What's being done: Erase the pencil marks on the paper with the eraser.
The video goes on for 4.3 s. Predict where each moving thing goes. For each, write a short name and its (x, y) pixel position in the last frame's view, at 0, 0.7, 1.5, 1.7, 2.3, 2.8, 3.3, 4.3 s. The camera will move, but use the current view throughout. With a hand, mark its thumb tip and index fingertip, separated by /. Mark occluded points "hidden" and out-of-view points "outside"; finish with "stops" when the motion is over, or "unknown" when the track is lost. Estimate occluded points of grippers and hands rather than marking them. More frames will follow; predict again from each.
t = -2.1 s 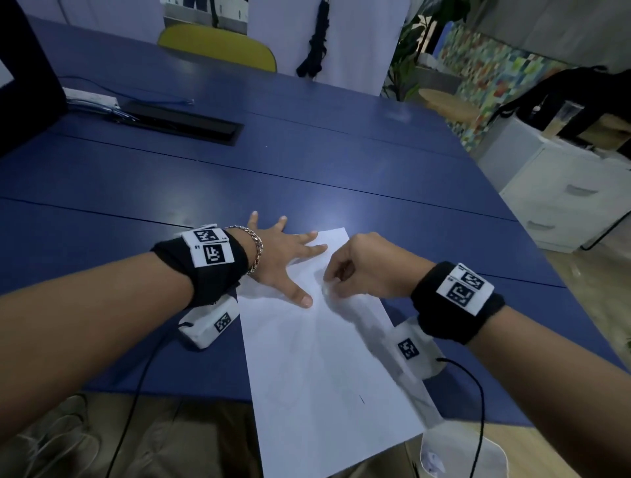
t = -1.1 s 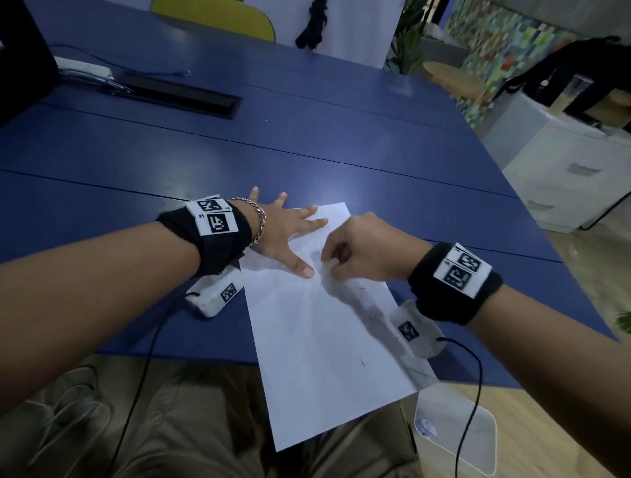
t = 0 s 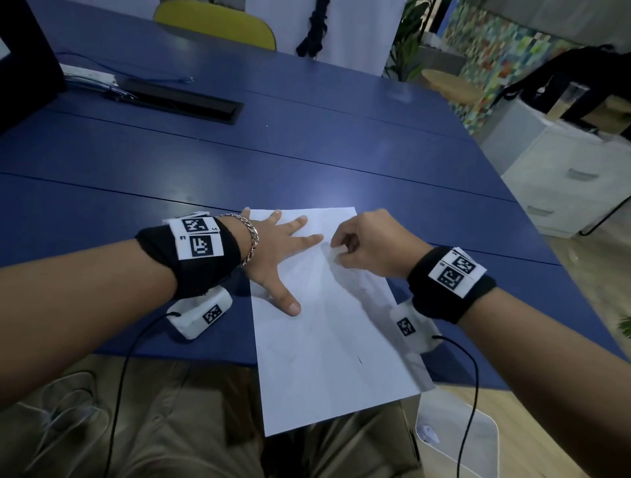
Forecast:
small white eraser: (336, 253) (342, 285) (317, 263) (319, 240) (313, 269) (354, 286) (329, 267) (314, 269)
left hand: (296, 313)/(318, 233) (298, 314)/(319, 233) (285, 306)/(307, 232) (285, 305)/(308, 231) (286, 306)/(307, 231) (291, 301)/(311, 231) (280, 322)/(306, 244) (278, 323)/(306, 240)
right hand: (342, 257)/(333, 249) (348, 287)/(340, 279) (323, 267)/(315, 259) (325, 246)/(317, 238) (321, 271)/(310, 262) (359, 288)/(359, 285) (333, 273)/(327, 263) (322, 275)/(310, 266)

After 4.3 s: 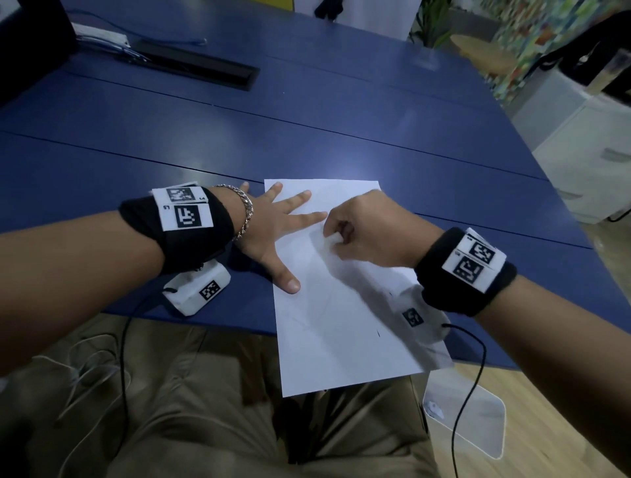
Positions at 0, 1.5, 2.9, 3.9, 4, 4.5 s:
white sheet of paper: (341, 279) (343, 270) (352, 260) (349, 259) (349, 259) (360, 253)
small white eraser: (331, 240) (351, 261) (369, 275) (345, 242) (335, 251) (383, 261)
left hand: (294, 293)/(323, 212) (321, 305)/(347, 231) (294, 316)/(318, 223) (294, 319)/(318, 222) (293, 319)/(317, 223) (306, 312)/(316, 230)
right hand: (339, 247)/(327, 238) (357, 265)/(348, 258) (375, 277)/(366, 272) (349, 245)/(344, 243) (340, 255)/(332, 249) (387, 263)/(384, 265)

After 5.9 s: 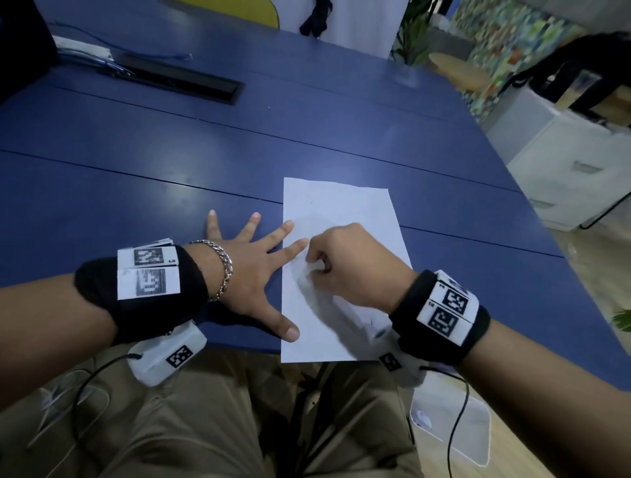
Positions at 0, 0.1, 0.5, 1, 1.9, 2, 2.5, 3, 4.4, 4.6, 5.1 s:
white sheet of paper: (343, 264) (343, 263) (344, 264) (346, 264) (345, 273) (344, 273) (343, 273) (344, 273) (351, 277) (349, 277) (335, 267)
small white eraser: (314, 267) (311, 268) (300, 286) (396, 272) (303, 313) (305, 282) (303, 310) (310, 289) (379, 320) (379, 325) (356, 280)
left hand: (298, 340)/(306, 238) (297, 341)/(306, 241) (296, 342)/(305, 244) (298, 337)/(308, 241) (292, 348)/(309, 244) (292, 349)/(309, 245) (292, 351)/(310, 246) (292, 349)/(309, 245) (290, 350)/(310, 246) (293, 350)/(308, 243) (311, 326)/(324, 228)
right hand: (320, 273)/(317, 269) (317, 273)/(308, 267) (313, 291)/(305, 287) (396, 273)/(397, 265) (314, 319)/(300, 308) (315, 291)/(301, 282) (312, 316)/(297, 303) (315, 300)/(304, 287) (384, 327)/(374, 322) (385, 330)/(374, 326) (362, 286)/(353, 280)

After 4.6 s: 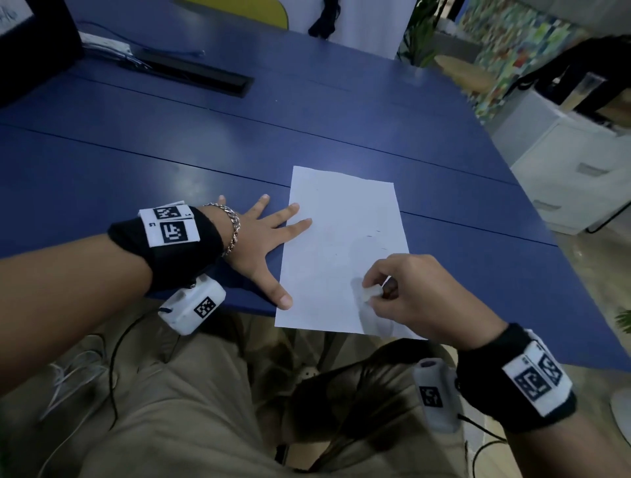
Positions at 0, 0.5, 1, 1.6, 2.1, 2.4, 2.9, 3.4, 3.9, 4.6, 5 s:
white sheet of paper: (345, 248) (332, 240) (331, 239) (327, 239) (328, 239) (328, 240) (329, 239) (319, 239) (308, 246) stops
small white eraser: (372, 293) (352, 251) (329, 256) (320, 268) (325, 276) (319, 282) (338, 257) (382, 287) (358, 264) (342, 279) (340, 288)
left hand: (290, 308)/(309, 219) (309, 290)/(324, 206) (303, 304)/(327, 217) (303, 303)/(326, 217) (303, 305)/(326, 217) (304, 305)/(325, 217) (303, 304)/(326, 217) (321, 280)/(316, 225) (314, 311)/(351, 232) stops
right hand: (377, 297)/(367, 293) (357, 257)/(349, 251) (338, 257)/(328, 249) (329, 271)/(319, 266) (331, 278)/(325, 274) (327, 284)/(322, 285) (343, 261)/(336, 259) (384, 291)/(378, 287) (360, 271)/(352, 261) (347, 282)/(339, 280) (343, 293)/(341, 291)

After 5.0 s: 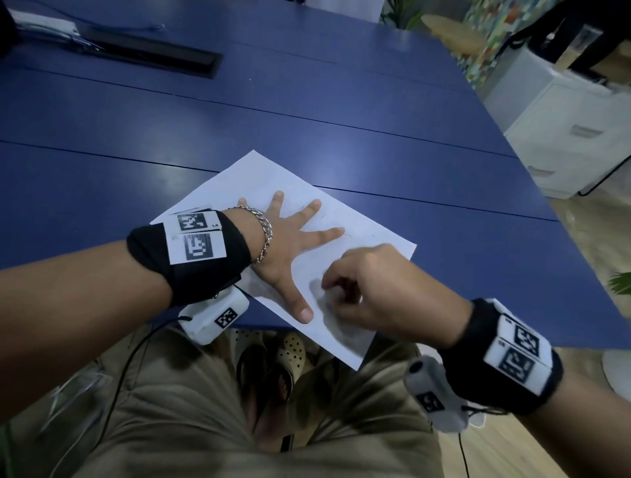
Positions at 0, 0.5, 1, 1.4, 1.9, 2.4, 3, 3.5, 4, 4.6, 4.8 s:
white sheet of paper: (292, 248) (286, 245) (284, 245) (283, 245) (279, 246) (275, 268) stops
small white eraser: (332, 295) (384, 291) (344, 290) (366, 273) (383, 295) (368, 277) (358, 230) (356, 228) (339, 261) (362, 226) (343, 251)
left hand: (307, 325)/(341, 227) (326, 311)/(345, 216) (335, 324)/(351, 228) (337, 323)/(353, 227) (334, 295)/(345, 199) (326, 282)/(342, 214) (323, 296)/(337, 218) stops
right hand: (336, 299)/(333, 297) (382, 298)/(382, 287) (341, 295)/(350, 298) (367, 279)/(365, 278) (384, 295)/(380, 293) (370, 282)/(363, 276) (363, 234)/(359, 230) (364, 230)/(354, 228) (348, 266)/(338, 265) (372, 231)/(364, 231) (353, 257)/(343, 255)

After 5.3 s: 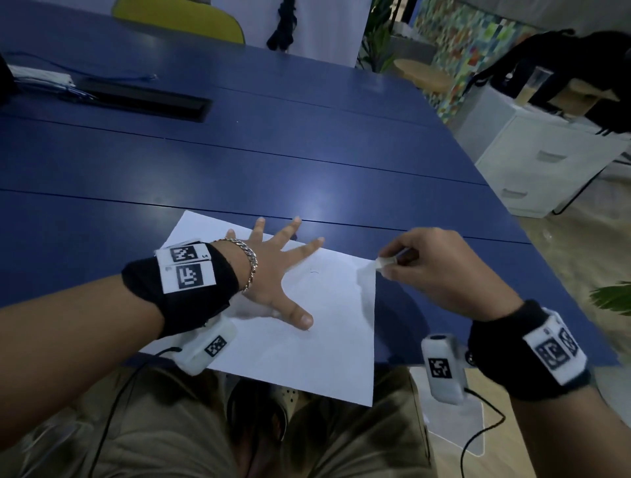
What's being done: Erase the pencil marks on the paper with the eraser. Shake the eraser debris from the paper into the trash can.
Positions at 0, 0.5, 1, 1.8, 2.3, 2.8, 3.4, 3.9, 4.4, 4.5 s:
white sheet of paper: (270, 304) (271, 300) (281, 278) (276, 279) (277, 280) (272, 286) (283, 289) (307, 317) (330, 335) (343, 344)
small white eraser: (385, 263) (374, 320) (332, 369) (404, 295) (405, 296) (405, 296) (405, 296) hidden hidden hidden
left hand: (313, 328)/(320, 243) (195, 304)/(167, 305) (219, 226)/(241, 217) (250, 197)/(243, 177) (249, 207)/(239, 192) (244, 190)/(246, 190) (209, 220)/(209, 215) (210, 279)/(217, 266) (208, 315)/(254, 282) (222, 323)/(271, 290)
right hand: (383, 268)/(384, 266) (375, 332)/(375, 325) (337, 377)/(332, 362) (411, 309)/(403, 296) (326, 395)/(317, 373) (319, 378)/(311, 365) (375, 349)/(361, 343) (410, 342)/(407, 319) (460, 357)/(459, 327) (478, 368)/(479, 335)

